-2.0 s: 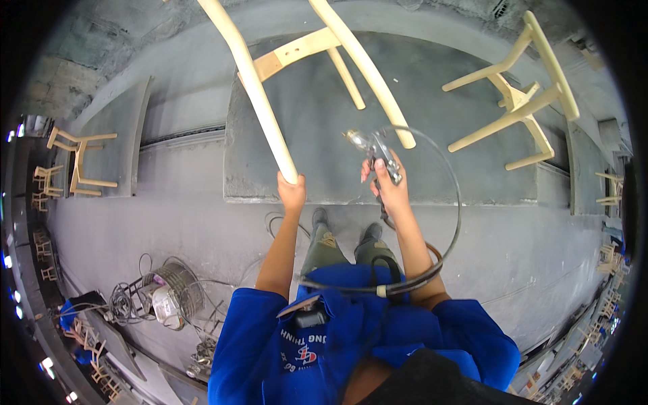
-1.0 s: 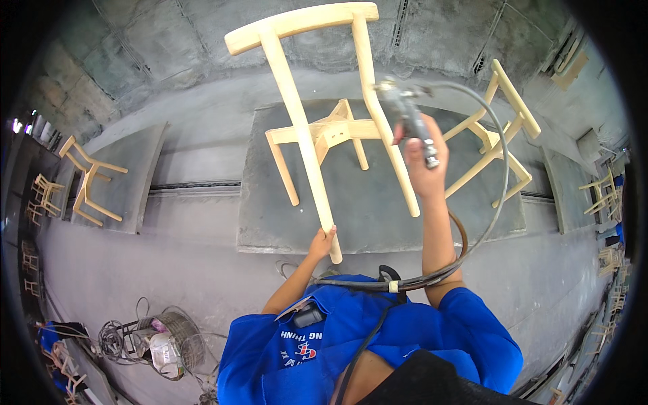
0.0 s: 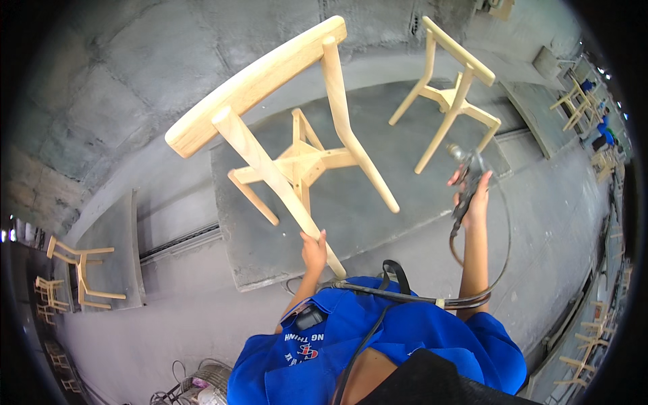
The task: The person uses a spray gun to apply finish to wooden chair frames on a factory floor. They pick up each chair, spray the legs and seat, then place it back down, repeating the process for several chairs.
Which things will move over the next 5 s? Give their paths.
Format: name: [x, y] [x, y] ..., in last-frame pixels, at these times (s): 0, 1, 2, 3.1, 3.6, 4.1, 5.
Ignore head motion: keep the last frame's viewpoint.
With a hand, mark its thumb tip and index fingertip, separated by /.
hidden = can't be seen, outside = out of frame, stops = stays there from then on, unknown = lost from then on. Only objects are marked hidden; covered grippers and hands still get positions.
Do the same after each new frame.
light wooden chair frame: [301, 160] [307, 156] [307, 156] [307, 156] [308, 156] [307, 182] [306, 164]
metal spray gun: [470, 172] [421, 220] [355, 257] [339, 245] [474, 252] [416, 287] [481, 205]
grey and brown spray hose bundle: [439, 303] [434, 290] [396, 324] [381, 396] [368, 389] [396, 365] [424, 334]
left hand: [323, 229]/[305, 228] [324, 345]/[325, 348] [261, 337]/[269, 352] [284, 305]/[288, 316] [228, 195]/[226, 174] [296, 266]/[290, 245] [324, 315]/[322, 314]
right hand: [493, 168]/[462, 163] [438, 207]/[418, 216] [370, 242]/[353, 251] [342, 252]/[335, 230] [485, 266]/[463, 241] [426, 291]/[408, 297] [500, 213]/[460, 197]

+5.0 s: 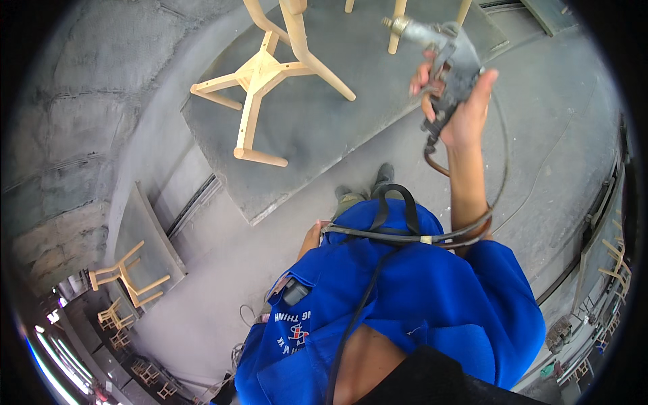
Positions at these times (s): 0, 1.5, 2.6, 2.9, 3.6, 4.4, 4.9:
light wooden chair frame: [260, 73] [260, 73] [260, 73] [260, 73] [260, 73] [260, 73] [253, 88]
metal spray gun: [451, 61] [363, 61] [325, 122] [332, 144] [314, 152] [303, 133] [357, 167]
grey and brown spray hose bundle: [426, 240] [429, 141] [412, 223] [393, 242] [373, 186] [335, 182] [398, 247]
left hand: [326, 226]/[327, 225] [338, 225]/[339, 232] [291, 227]/[288, 227] [282, 229]/[280, 228] [280, 229]/[281, 234] [259, 203]/[259, 206] [254, 145]/[256, 152]
right hand: [484, 68]/[417, 55] [364, 49]/[357, 64] [329, 130]/[330, 131] [333, 143]/[330, 149] [318, 140]/[313, 155] [311, 122]/[300, 132] [364, 157]/[352, 168]

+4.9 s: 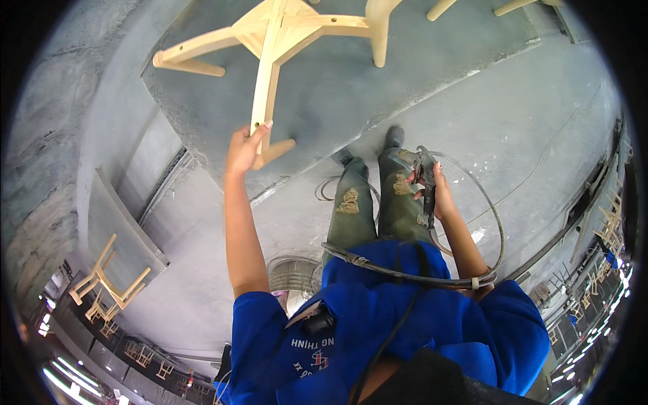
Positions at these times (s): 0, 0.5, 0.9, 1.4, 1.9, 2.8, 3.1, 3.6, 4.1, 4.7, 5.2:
light wooden chair frame: [276, 28] [296, 100] [338, 59] [309, 6] [273, 5] stops
metal spray gun: [424, 170] [463, 133] [454, 82] [564, 44] [482, 92] [484, 116] [476, 93] [416, 124] [376, 134] [291, 175] [229, 196]
grey and brown spray hose bundle: [475, 283] [490, 262] [481, 195] [581, 204] [508, 198] [495, 301] [494, 278] [515, 208] [463, 214] [377, 283] [322, 355]
left hand: [271, 124]/[268, 131] [342, 181]/[346, 185] [394, 126]/[398, 135] [381, 25]/[390, 47] [379, 196]/[373, 204] [333, 254]/[336, 260] [324, 254]/[329, 260] [353, 248]/[351, 261] [308, 266]/[311, 282] [227, 273]/[241, 282] [221, 252]/[235, 262]
right hand: [439, 160]/[414, 168] [492, 139]/[450, 126] [477, 77]/[446, 78] [586, 65]/[547, 28] [503, 86]/[474, 86] [478, 135]/[489, 120] [462, 96]/[460, 99] [417, 124]/[405, 133] [373, 123]/[371, 132] [290, 186]/[301, 175] [228, 207]/[240, 193]

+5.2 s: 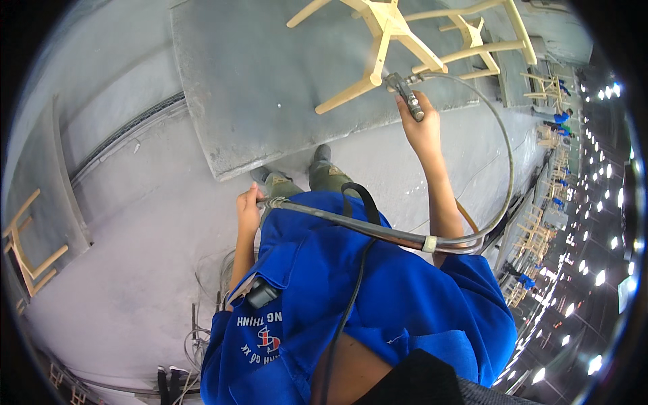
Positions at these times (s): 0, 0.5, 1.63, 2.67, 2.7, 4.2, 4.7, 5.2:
metal spray gun: [403, 91] [342, 31] [457, 7] hidden hidden [469, 91] [461, 153] [454, 140]
grey and brown spray hose bundle: [429, 244] [403, 182] [463, 164] [535, 137] [535, 135] [495, 169] [481, 230] [489, 213]
left hand: [252, 183]/[260, 203] [235, 218]/[248, 230] [282, 168]/[293, 185] [318, 143]/[328, 164] [320, 142]/[330, 163] [414, 135]/[406, 155] [404, 155]/[392, 176] [406, 172]/[395, 189]
right hand: [401, 97]/[410, 93] [334, 37]/[345, 33] [449, 11]/[458, 8] unknown

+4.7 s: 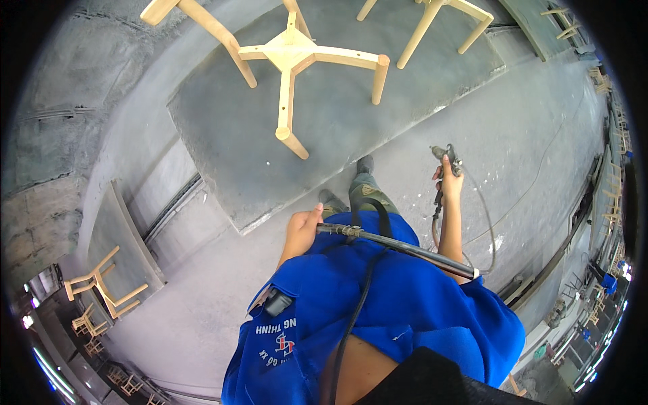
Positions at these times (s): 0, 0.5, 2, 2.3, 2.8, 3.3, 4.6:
light wooden chair frame: [437, 4] [437, 4] outside [466, 7] [480, 14] [500, 9] outside
metal spray gun: [449, 160] [396, 161] [544, 122] [543, 99] [552, 80] [524, 30] [445, 14]
grey and brown spray hose bundle: [474, 273] [491, 244] [545, 178] [547, 151] [554, 114] [538, 79] [471, 67]
left hand: [321, 206]/[321, 229] [340, 219]/[337, 239] outside [532, 31]/[543, 20] [534, 31]/[529, 13] unknown
right hand: [445, 153]/[441, 158] [398, 170]/[397, 164] [546, 125]/[537, 124] [549, 102]/[538, 101] [560, 82]/[551, 77] [534, 35]/[522, 32] [455, 13]/[444, 13]

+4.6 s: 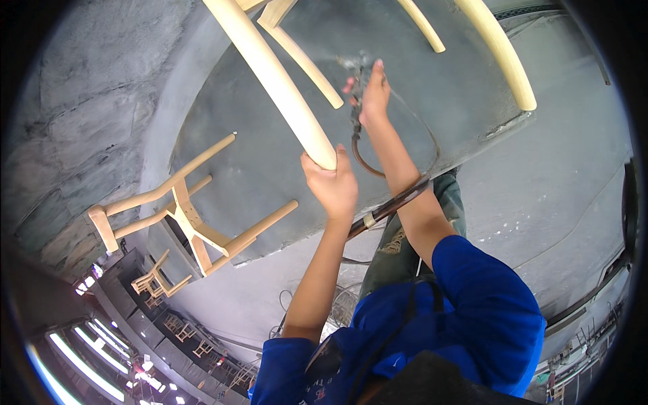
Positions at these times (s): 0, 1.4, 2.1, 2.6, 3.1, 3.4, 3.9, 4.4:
light wooden chair frame: [271, 12] outside outside [262, 5] [321, 37] [335, 48] [342, 60] [395, 59]
metal spray gun: [359, 75] [412, 46] [421, 116] [570, 130] hidden hidden hidden hidden
grey and brown spray hose bundle: [369, 220] [435, 207] [461, 291] [473, 354] [487, 366] outside [538, 393] [542, 365]
left hand: [339, 147]/[325, 149] [334, 143]/[319, 149] [339, 146]/[323, 148] [366, 166]/[345, 165] [392, 198]/[370, 192] [397, 201]/[377, 193] [399, 200]/[382, 194] [414, 195]/[400, 196]
right hand: [382, 62]/[363, 69] [432, 52]/[411, 37] [440, 119]/[422, 90] [583, 167]/[578, 98] unknown

